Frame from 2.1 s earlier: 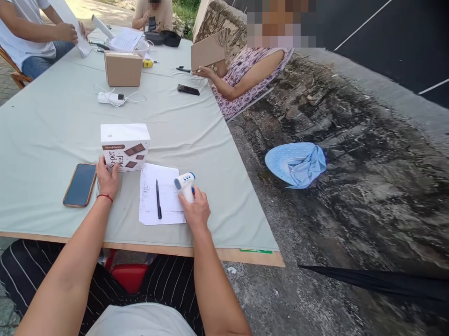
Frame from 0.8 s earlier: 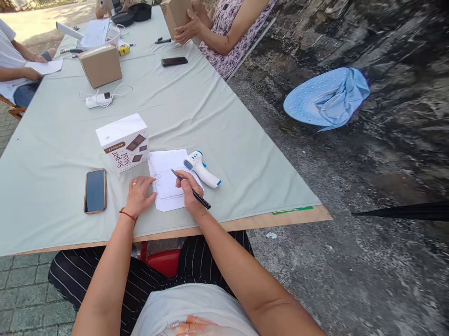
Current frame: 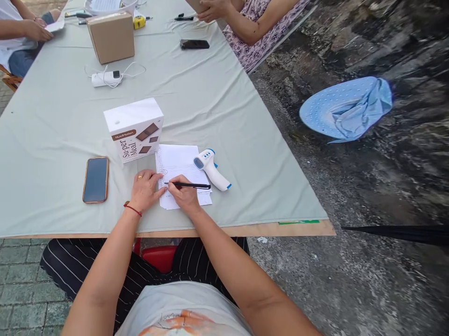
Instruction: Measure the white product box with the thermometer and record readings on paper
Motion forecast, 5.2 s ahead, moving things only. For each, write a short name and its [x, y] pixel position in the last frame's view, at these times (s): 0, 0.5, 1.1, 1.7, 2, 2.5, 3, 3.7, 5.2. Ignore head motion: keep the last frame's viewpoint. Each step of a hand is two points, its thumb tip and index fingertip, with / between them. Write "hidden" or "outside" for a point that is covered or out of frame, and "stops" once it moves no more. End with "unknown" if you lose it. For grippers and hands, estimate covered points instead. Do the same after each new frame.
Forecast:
black pen: [188, 185] [187, 186] [188, 186] [189, 186] [189, 186] [188, 186] [189, 186] [190, 185] [177, 183]
left hand: [164, 187]/[162, 177] [164, 187]/[163, 178] [164, 188]/[163, 178] [164, 188]/[163, 178] [164, 188]/[163, 178] [165, 188]/[163, 178] [164, 188]/[163, 178] [164, 188]/[163, 178] [129, 161]/[110, 151]
right hand: [169, 184]/[170, 185] [170, 185]/[170, 187] [170, 186]/[171, 188] [171, 185]/[171, 187] [171, 185]/[171, 187] [172, 185]/[172, 187] [172, 184]/[172, 187] [174, 184]/[174, 186] [182, 176]/[172, 165]

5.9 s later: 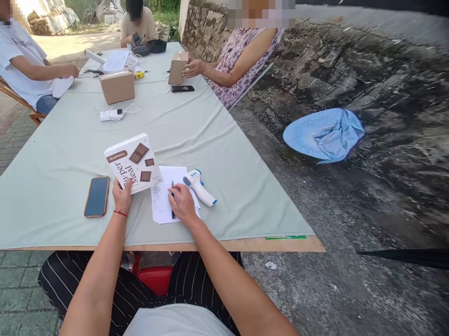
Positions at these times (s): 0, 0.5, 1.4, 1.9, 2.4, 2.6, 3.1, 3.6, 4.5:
white Super Meal product box: [133, 164] [142, 167] [141, 169] [141, 169] [141, 169] [141, 169] [124, 161] [130, 159] [134, 162]
white and blue infrared thermometer: [200, 188] [196, 185] [151, 171] [153, 170] [158, 174] [161, 176] [187, 187] [187, 187] [199, 193]
left hand: [132, 179]/[126, 176] [132, 178]/[132, 174] [135, 179]/[133, 175] [135, 179]/[132, 175] [135, 179]/[133, 176] [137, 180]/[132, 175] [126, 177]/[108, 170] [126, 176]/[114, 171] [127, 183]/[124, 188]
right hand: [170, 194]/[166, 190] [196, 191]/[205, 185] [155, 172]/[155, 183] [155, 172]/[157, 184] unknown

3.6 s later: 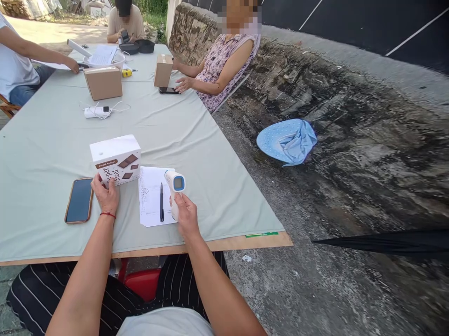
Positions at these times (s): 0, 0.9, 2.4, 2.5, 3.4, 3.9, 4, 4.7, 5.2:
white and blue infrared thermometer: [175, 189] [187, 196] stops
black pen: [161, 203] [161, 203] [168, 210] [167, 210] [162, 212] [160, 211] [160, 211] [156, 212] [153, 212]
left hand: [113, 178]/[100, 172] [113, 185]/[111, 190] [149, 209]/[147, 195] stops
right hand: [176, 194]/[172, 204] [165, 196]/[168, 189] [156, 208]/[156, 207] stops

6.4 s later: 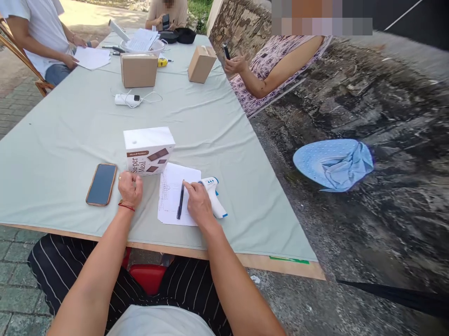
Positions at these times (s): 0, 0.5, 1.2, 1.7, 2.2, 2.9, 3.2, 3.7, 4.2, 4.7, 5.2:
white Super Meal product box: [148, 151] [151, 151] [152, 159] [152, 159] [152, 159] [142, 146] [143, 147] [147, 150] stops
white and blue infrared thermometer: [214, 196] [210, 190] [164, 190] [163, 191] [164, 191] [190, 194] [205, 192] [219, 190] [224, 199] stops
left hand: [137, 176]/[137, 178] [146, 174]/[128, 156] [140, 169]/[135, 160] [141, 169]/[137, 161] [146, 172]/[131, 158] [141, 170]/[117, 155] [139, 170]/[122, 161] [161, 195]/[165, 183] [170, 217]/[169, 185] [164, 208]/[167, 185] [167, 207]/[167, 190]
right hand: [192, 194]/[181, 183] [205, 199]/[212, 194] [162, 192]/[160, 196] [161, 193]/[158, 196] [162, 195]/[159, 195] [183, 200]/[180, 196] [197, 196]/[195, 190] [209, 195]/[219, 189] [181, 194]/[194, 184] [182, 197]/[196, 183] [185, 195]/[176, 195]

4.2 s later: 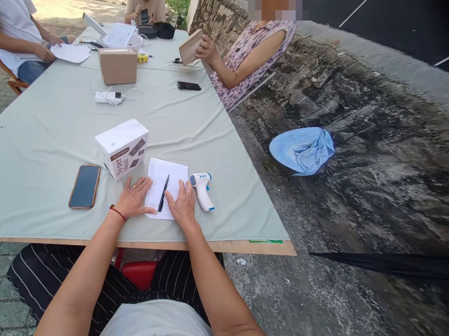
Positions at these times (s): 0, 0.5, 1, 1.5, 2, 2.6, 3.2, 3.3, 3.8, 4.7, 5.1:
black pen: [163, 193] [163, 193] [165, 200] [187, 208] [181, 206] [176, 206] stops
left hand: [158, 214]/[155, 183] [151, 206]/[153, 184] [154, 205]/[153, 188] stops
right hand: [167, 191]/[179, 181] [168, 194]/[181, 180] [171, 192]/[162, 192] [175, 199]/[175, 197] [163, 202]/[164, 204] stops

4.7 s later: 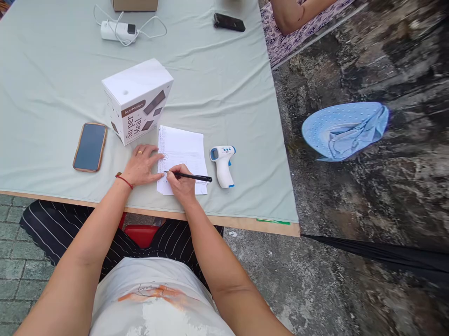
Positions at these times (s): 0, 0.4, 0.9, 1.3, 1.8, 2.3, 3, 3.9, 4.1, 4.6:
white Super Meal product box: [138, 101] [138, 101] [138, 101] [138, 101] [138, 101] [136, 100] [128, 99] [146, 118] stops
white and blue infrared thermometer: [222, 164] [222, 164] [222, 164] [222, 164] [222, 164] [222, 164] [233, 162] [172, 130] [166, 123] [165, 123]
black pen: [189, 175] [189, 175] [190, 176] [189, 176] [192, 181] [183, 165] [171, 181] stops
left hand: [162, 174]/[163, 158] [162, 174]/[163, 158] [161, 174]/[163, 158] [162, 174]/[163, 158] [160, 174]/[162, 160] [133, 140]/[103, 120] [135, 138]/[113, 125] [133, 138]/[129, 126] stops
right hand: [170, 172]/[171, 175] [170, 172]/[171, 175] [172, 172]/[172, 174] [171, 173]/[171, 174] [177, 167]/[175, 165] [193, 166]/[181, 149] [228, 173]/[238, 163] [167, 141]/[166, 147] [164, 127]/[161, 138] [163, 127]/[159, 137]

